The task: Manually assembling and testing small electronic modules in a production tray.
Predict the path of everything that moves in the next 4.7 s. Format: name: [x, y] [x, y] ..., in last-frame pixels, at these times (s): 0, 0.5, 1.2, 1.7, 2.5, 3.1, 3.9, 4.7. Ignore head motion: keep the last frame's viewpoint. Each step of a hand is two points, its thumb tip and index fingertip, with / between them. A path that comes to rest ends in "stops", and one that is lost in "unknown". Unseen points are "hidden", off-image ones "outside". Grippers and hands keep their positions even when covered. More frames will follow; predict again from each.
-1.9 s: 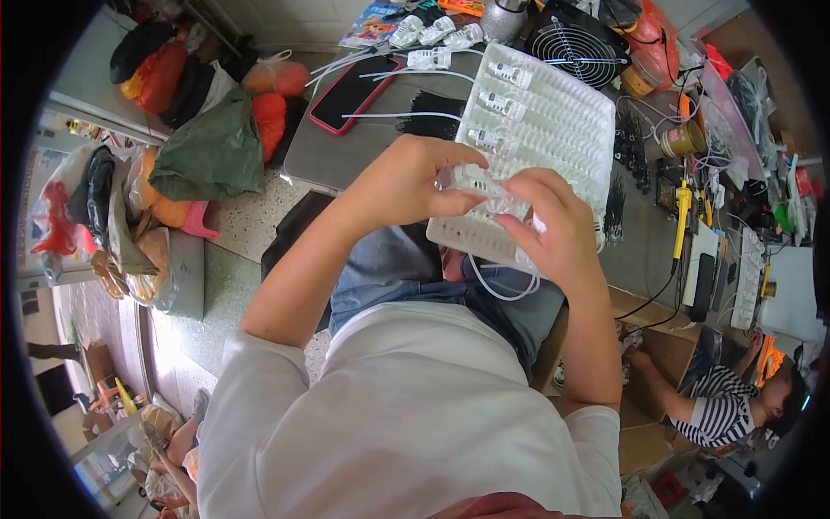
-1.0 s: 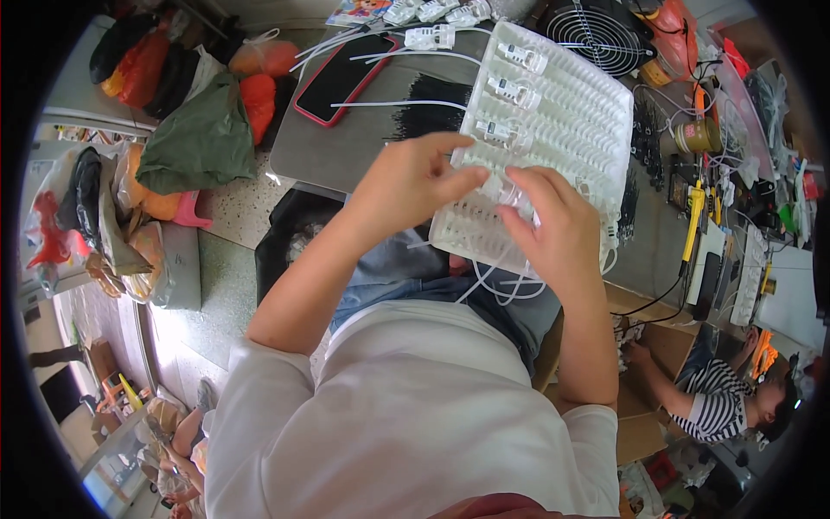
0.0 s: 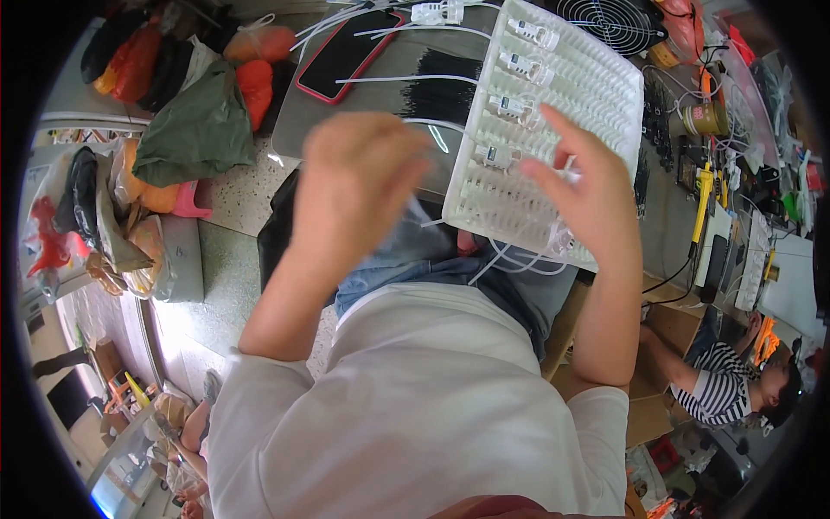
white plastic module with wire: [560, 239] [607, 292] [592, 292] [553, 204] [491, 212] stops
white plastic module with wire: [590, 167] [590, 167] [590, 167] [590, 167] [590, 167] [586, 170] [632, 75] [623, 83]
white plastic module with wire: [625, 198] [625, 198] [625, 198] [625, 198] [625, 198] [625, 198] [625, 198] [634, 182]
left hand: [415, 175]/[419, 147] [476, 243]/[481, 232] [486, 259]/[490, 239] [531, 232]/[527, 171] [453, 209]/[462, 189] [463, 163]/[480, 145] [603, 55]/[597, 37] [586, 115]/[591, 105]
right hand: [537, 169]/[540, 124] [609, 250]/[597, 191] [612, 254]/[605, 213] [595, 192]/[556, 143] [506, 234]/[518, 209] [606, 186]/[600, 154] [639, 101]/[642, 74] [611, 198]/[621, 179]

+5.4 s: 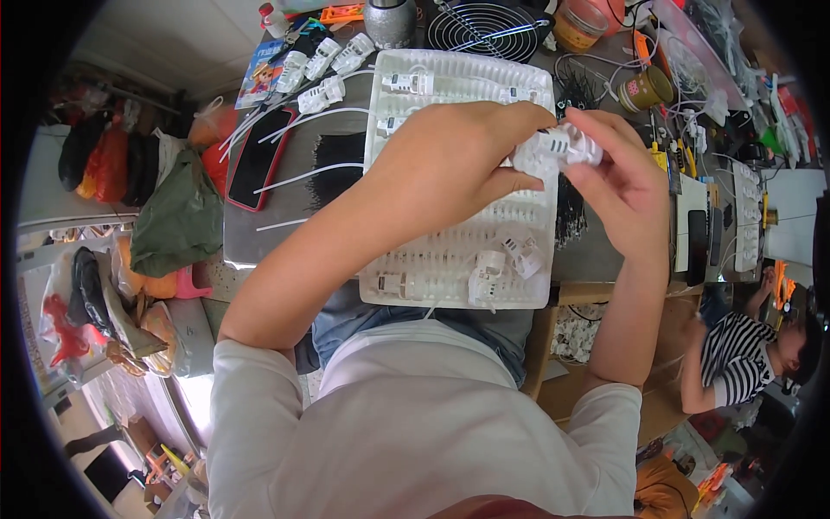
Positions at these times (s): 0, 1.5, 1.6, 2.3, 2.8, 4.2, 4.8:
white plastic module with wire: [560, 147] [523, 138] stops
left hand: [524, 184]/[545, 120] [344, 267]/[286, 242] [344, 264]/[285, 239] [344, 284]/[292, 254] [395, 284]/[390, 265] [414, 308]/[418, 299] [411, 313]/[411, 301]
right hand: [571, 175]/[568, 116] [496, 278]/[532, 247] [496, 273]/[533, 243] [501, 268]/[544, 245] [548, 240]/[542, 228] [515, 288]/[544, 268] [523, 307]/[542, 285]

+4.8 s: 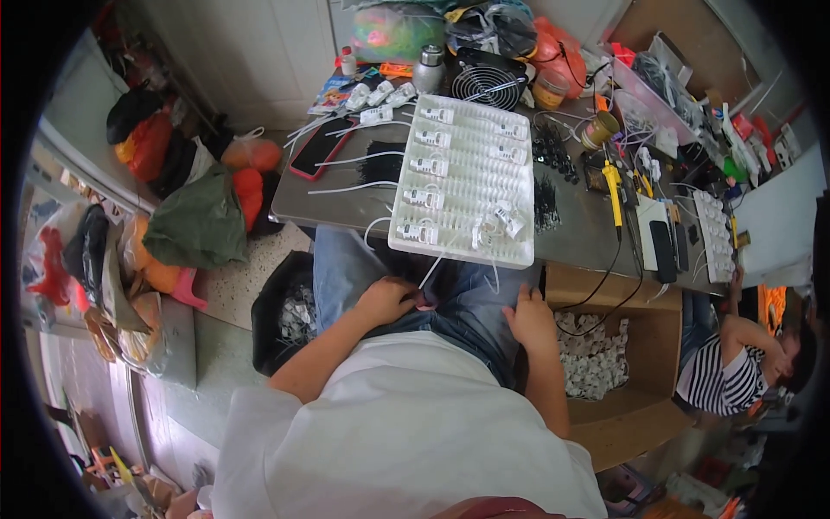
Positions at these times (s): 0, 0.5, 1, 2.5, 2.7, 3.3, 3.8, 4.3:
white plastic module with wire: [508, 219] [508, 223] [526, 176] [505, 180] stops
white plastic module with wire: [485, 234] [485, 234] hidden [506, 220] [502, 199] [506, 211] stops
left hand: [415, 301]/[416, 293] [436, 319]/[446, 309] [513, 193]/[514, 159] [498, 234]/[494, 204] [493, 212]/[490, 198] [401, 180]/[401, 173] [352, 180]/[352, 178] [341, 183]/[343, 181]
right hand: [513, 302]/[529, 284] [515, 246]/[513, 216] [541, 187]/[534, 162] [514, 240]/[510, 209] [507, 221]/[507, 187] [517, 233]/[513, 207] [592, 338]/[585, 337] [544, 364]/[550, 359]

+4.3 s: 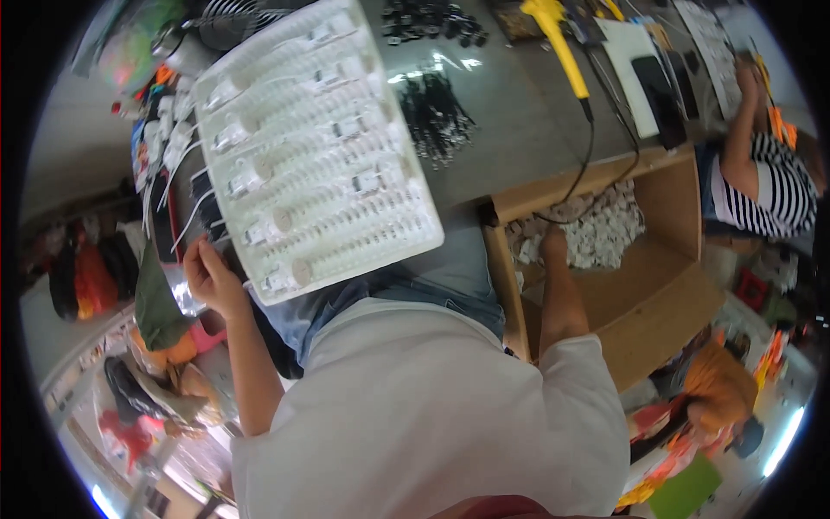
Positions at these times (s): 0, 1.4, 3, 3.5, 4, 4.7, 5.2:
white plastic module with wire: hidden [456, 276] [447, 197] stops
small clear bottle: hidden hidden [140, 91] [127, 175] [384, 339] [388, 318] [386, 299]
red bottle cap: hidden hidden [83, 132] [43, 300] [376, 330] [374, 318] [370, 304]
left hand: [199, 248]/[201, 239] [357, 368]/[321, 317] [131, 97]/[119, 93] [82, 229]/[81, 221] [378, 347]/[358, 340] [385, 328]/[354, 324] [372, 294]/[362, 293]
right hand: [542, 234]/[548, 224] [440, 348]/[403, 330] [443, 327]/[431, 300] [385, 335]/[364, 311] [402, 338]/[373, 312] [404, 326]/[375, 297] [402, 306]/[375, 275]

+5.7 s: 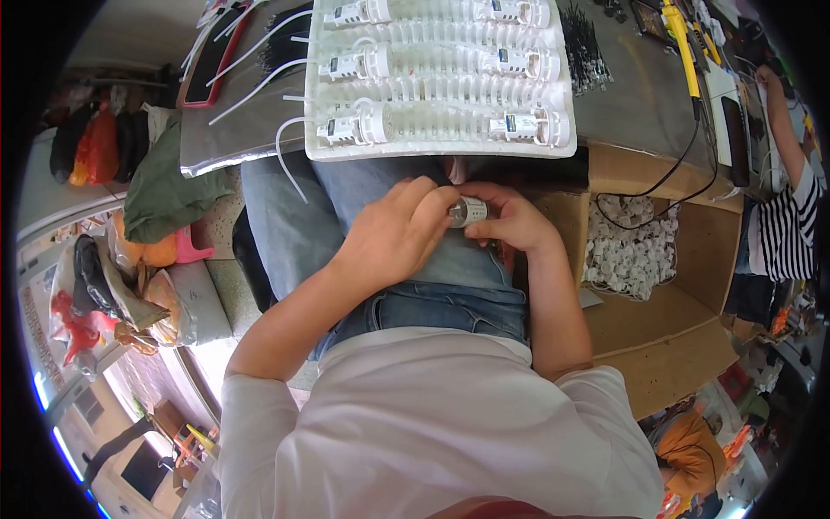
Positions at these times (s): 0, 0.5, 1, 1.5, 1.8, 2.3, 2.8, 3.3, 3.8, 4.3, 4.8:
left hand: [461, 224]/[447, 199] [426, 211]/[418, 203] [411, 203]/[399, 197] [411, 202]/[399, 196] [412, 202]/[399, 197] [412, 200]/[398, 196] [413, 200]/[399, 195] [412, 201]/[398, 195] [415, 200]/[402, 191] stops
right hand: [467, 235]/[448, 194] [485, 152]/[487, 140] [454, 152]/[466, 122] stops

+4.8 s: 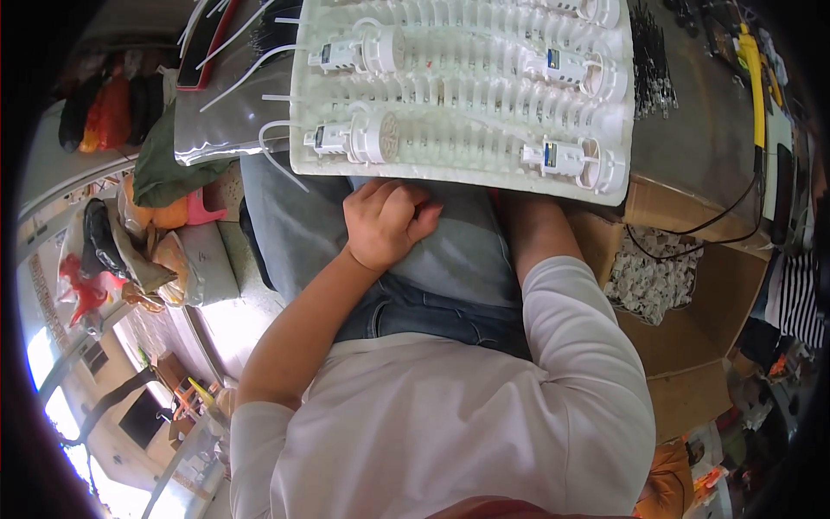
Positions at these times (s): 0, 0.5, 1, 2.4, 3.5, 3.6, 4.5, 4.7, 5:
left hand: [435, 204]/[418, 200] [436, 204]/[425, 186] [435, 205]/[424, 187] [430, 202]/[414, 196] [427, 203]/[421, 188] [428, 202]/[421, 187] [438, 197]/[421, 193] [434, 202]/[417, 194] [433, 212]/[432, 172]
right hand: [499, 113]/[507, 90] [511, 109]/[502, 99] [515, 112]/[500, 105] [519, 124]/[495, 114] [528, 141]/[501, 127] [529, 141]/[502, 127] [543, 127]/[514, 108] unknown

